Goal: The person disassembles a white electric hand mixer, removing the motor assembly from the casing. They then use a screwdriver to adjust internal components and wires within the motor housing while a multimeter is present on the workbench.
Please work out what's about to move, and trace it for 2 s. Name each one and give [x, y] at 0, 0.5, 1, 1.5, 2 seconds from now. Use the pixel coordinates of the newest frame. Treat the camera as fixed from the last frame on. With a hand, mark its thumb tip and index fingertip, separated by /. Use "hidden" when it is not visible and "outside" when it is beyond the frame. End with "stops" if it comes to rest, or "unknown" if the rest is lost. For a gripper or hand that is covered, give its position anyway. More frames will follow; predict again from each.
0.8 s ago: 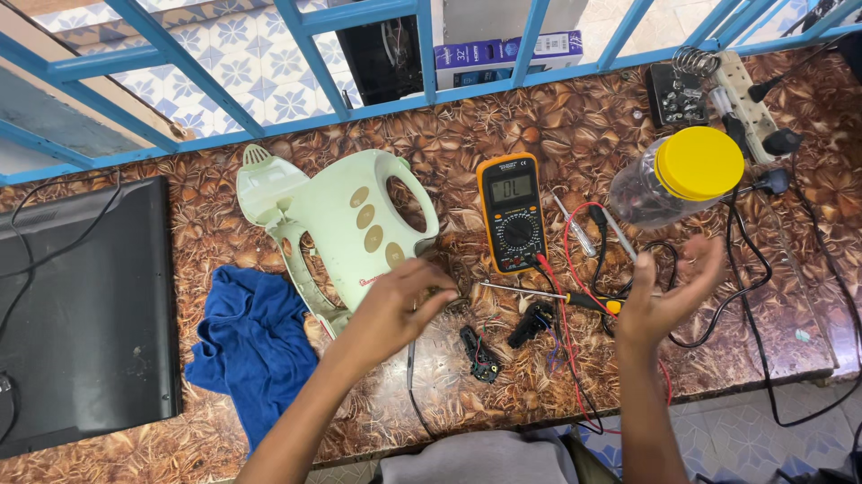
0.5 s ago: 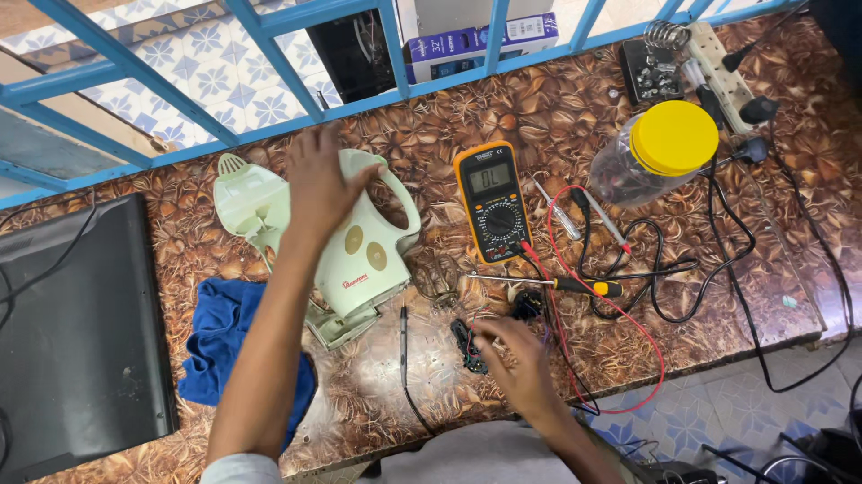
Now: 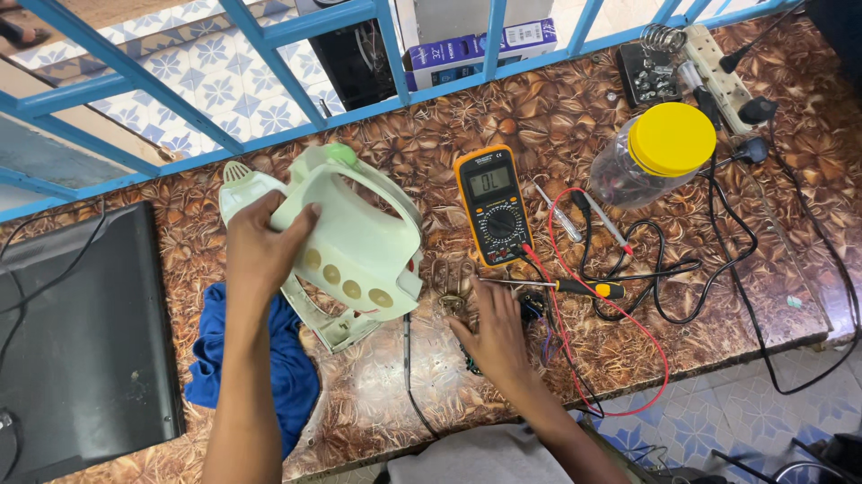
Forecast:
pale green-white plastic appliance body: [347, 239] [382, 379] [419, 408] [385, 433] [379, 427]
metal heating element coil: [451, 288] [455, 294] [366, 305] [294, 385] [216, 368]
left hand: [314, 212]/[299, 227] [316, 392]/[313, 401] [334, 460]/[366, 449] [365, 365]/[356, 330] [272, 363]/[277, 326]
right hand: [447, 319]/[470, 282] [460, 284]/[462, 263] [416, 322]/[416, 310] [376, 370]/[356, 347] [392, 472]/[374, 426]

